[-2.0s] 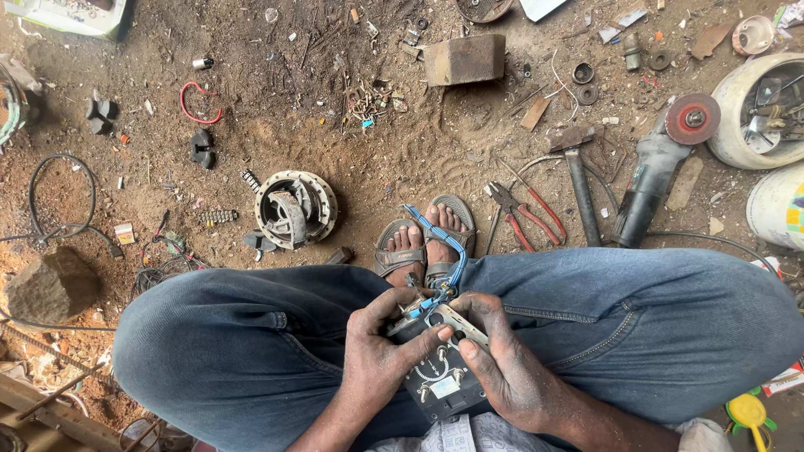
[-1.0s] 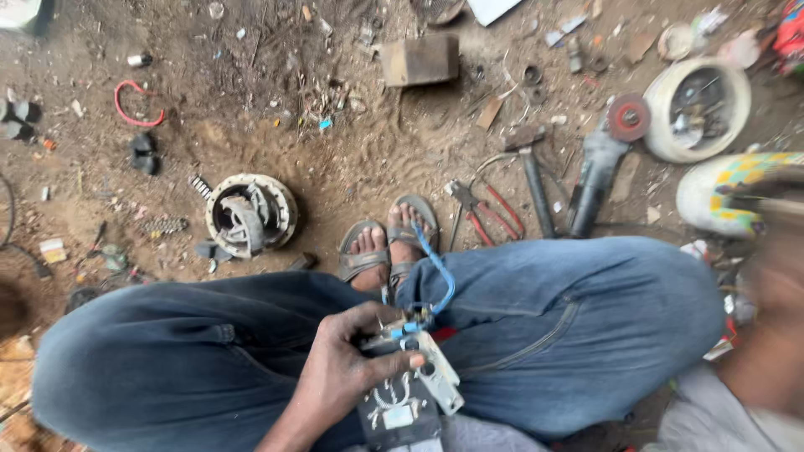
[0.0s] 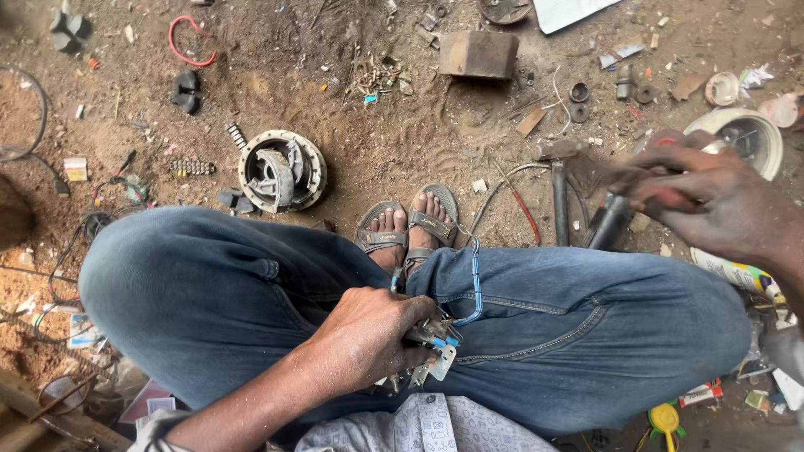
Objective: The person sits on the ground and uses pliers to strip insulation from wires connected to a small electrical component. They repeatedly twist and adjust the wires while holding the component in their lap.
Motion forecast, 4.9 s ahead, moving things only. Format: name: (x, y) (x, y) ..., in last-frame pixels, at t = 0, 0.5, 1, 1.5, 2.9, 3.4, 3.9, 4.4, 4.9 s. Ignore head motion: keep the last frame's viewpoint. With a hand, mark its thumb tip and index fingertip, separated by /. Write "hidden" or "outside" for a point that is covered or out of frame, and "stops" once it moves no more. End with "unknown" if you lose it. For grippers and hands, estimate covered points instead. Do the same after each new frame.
red-handled pliers: (634, 180) (514, 308) (510, 320) (507, 331) (507, 327) stops
black electrical component with metal bracket and blue wires: (421, 352) (424, 363) (429, 375) stops
left hand: (428, 362)/(431, 318) (425, 376)/(437, 334) (427, 380)/(429, 348) (424, 388)/(431, 353) (432, 385)/(429, 356) stops
right hand: (636, 206)/(619, 196) (579, 306)/(545, 277) (595, 298)/(555, 296) (584, 322)/(570, 289) (560, 333)/(549, 303) (585, 304)/(557, 293) (570, 317)/(546, 302) (548, 318)/(529, 284) (554, 330)/(540, 305)

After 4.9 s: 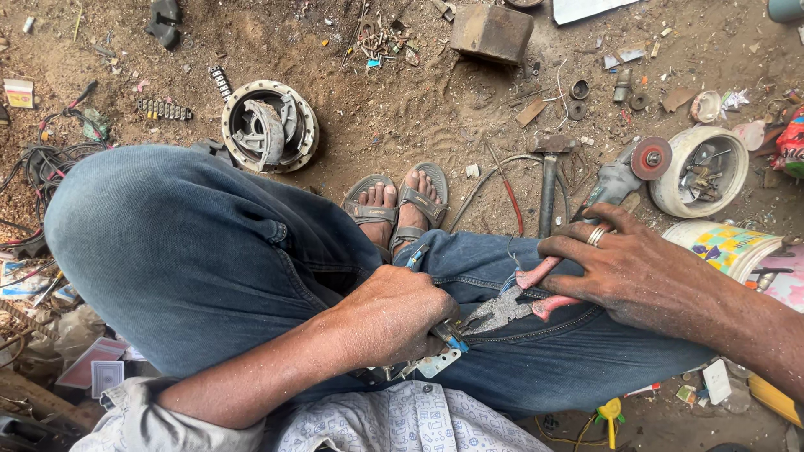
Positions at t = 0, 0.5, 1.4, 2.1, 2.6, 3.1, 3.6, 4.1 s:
red-handled pliers: (523, 300) (522, 300) (531, 202) stops
left hand: (437, 354)/(440, 329) (445, 352)/(445, 328) (432, 343)/(431, 320) (436, 346)/(428, 325) stops
right hand: (560, 308)/(545, 285) (567, 276)/(543, 254) (594, 187)/(596, 181) (461, 332)/(460, 320) (459, 331)/(461, 321) (460, 329)/(463, 318) (463, 332)/(462, 317) (479, 336)/(472, 323)

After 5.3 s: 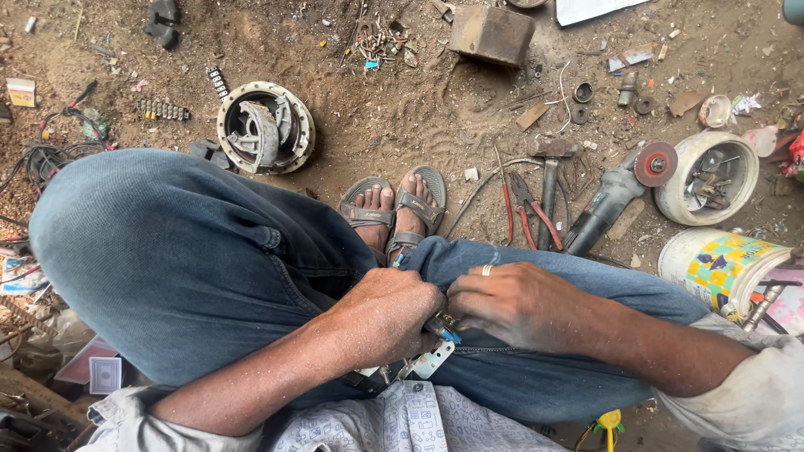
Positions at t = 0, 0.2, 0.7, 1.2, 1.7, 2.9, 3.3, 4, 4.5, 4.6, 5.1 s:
red-handled pliers: (529, 207) (529, 207) (529, 207) (529, 207) (529, 207) (529, 207) (529, 207) (664, 127) (524, 236) (516, 245) (512, 262)
black electrical component with metal bracket and blue wires: (423, 347) (424, 345) (422, 347) (423, 347) (424, 346) (420, 341) (410, 337) (430, 319) (412, 297) (407, 304) (399, 315)
left hand: (433, 347)/(419, 324) (431, 347)/(418, 325) (430, 345)/(423, 323) (429, 350)/(423, 325) (431, 343)/(422, 327) (431, 339)/(430, 318) (419, 338)/(428, 313) (431, 324)/(438, 298) (422, 297)/(419, 262) (418, 305)/(423, 265) (417, 318)/(421, 283)
right hand: (468, 333)/(461, 315) (469, 329)/(459, 316) (478, 337)/(465, 318) (476, 334)/(462, 316) (464, 334)/(463, 322) (478, 310)/(473, 294) (545, 224)/(559, 202) (642, 192)/(662, 186) (578, 236)/(563, 225) (576, 245)/(559, 234) (570, 254)/(543, 241)

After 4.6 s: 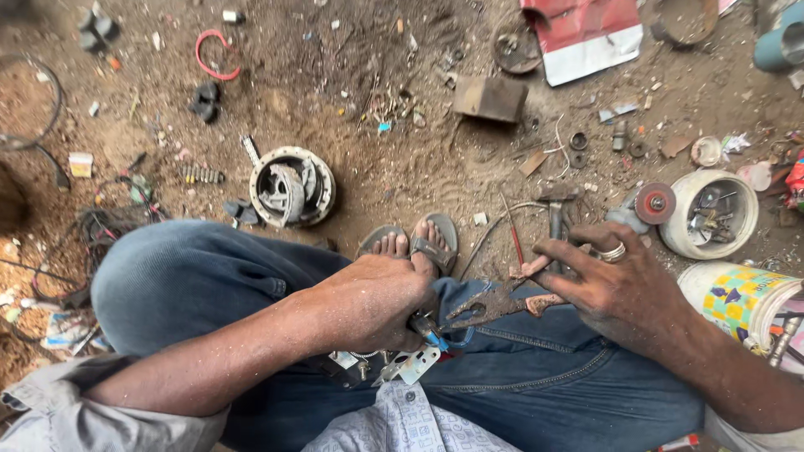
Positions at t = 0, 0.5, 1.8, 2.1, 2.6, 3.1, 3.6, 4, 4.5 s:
red-handled pliers: (513, 295) (505, 312) (509, 314) (509, 314) (513, 309) (508, 313) (514, 311) (527, 283) (538, 248)
black electrical component with metal bracket and blue wires: (402, 352) (397, 362) (389, 361) (389, 361) (379, 368) (385, 362) (378, 370) (391, 371) (411, 339)
left hand: (412, 353)/(418, 314) (413, 366)/(418, 332) (417, 370)/(426, 330) (420, 369)/(430, 332) (426, 375)/(437, 341) (422, 373)/(431, 336) (427, 375)/(434, 354) (437, 363)/(447, 345) (439, 332)/(441, 300)
right hand: (570, 296)/(552, 284) (562, 304)/(535, 292) (570, 311)/(537, 298) (565, 304)/(544, 293) (556, 293)/(545, 288) (562, 297)/(531, 293) (550, 290)/(547, 283) (563, 262)/(553, 242) (550, 267)/(549, 248)

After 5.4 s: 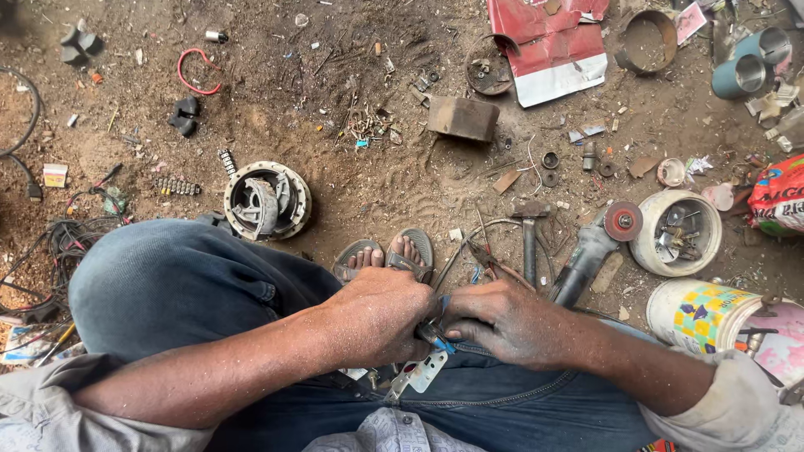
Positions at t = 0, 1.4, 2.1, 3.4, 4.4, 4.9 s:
black electrical component with metal bracket and blue wires: (404, 359) (386, 388) (387, 389) (389, 392) (441, 343) (435, 316)
left hand: (418, 357)/(410, 330) (434, 377)/(420, 352) (434, 373)/(407, 347) (435, 374)/(417, 351) (440, 280)/(445, 289) (447, 314)/(442, 284)
right hand: (451, 339)/(452, 328) (459, 351)/(457, 340) (453, 337)/(462, 336) (454, 333)/(452, 332) (478, 327)/(483, 326) (541, 307)/(538, 296)

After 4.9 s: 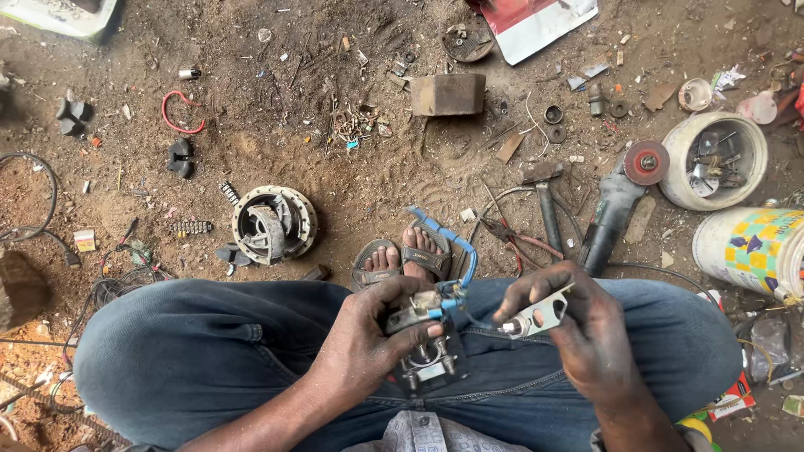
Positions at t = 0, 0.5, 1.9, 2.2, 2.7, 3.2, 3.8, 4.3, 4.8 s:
black electrical component with metal bracket and blue wires: (427, 336) (434, 341) (433, 339) (437, 334) (414, 371) (413, 402) (419, 370) (433, 341) (430, 335)
left hand: (439, 332)/(432, 298) (449, 362)/(432, 307) (439, 360)/(449, 294) (441, 354)/(441, 300) (436, 357)/(459, 318) (435, 393)/(472, 368) (425, 376)/(456, 304) (430, 376)/(430, 282) (432, 369)/(429, 289)
right hand: (536, 308)/(533, 295) (468, 349)/(468, 330) (500, 345)/(502, 342) (503, 331)/(503, 323) (482, 337)/(487, 322) (493, 351)/(498, 345) (491, 342)/(496, 329) (492, 336)/(495, 318) (487, 329)/(493, 309)

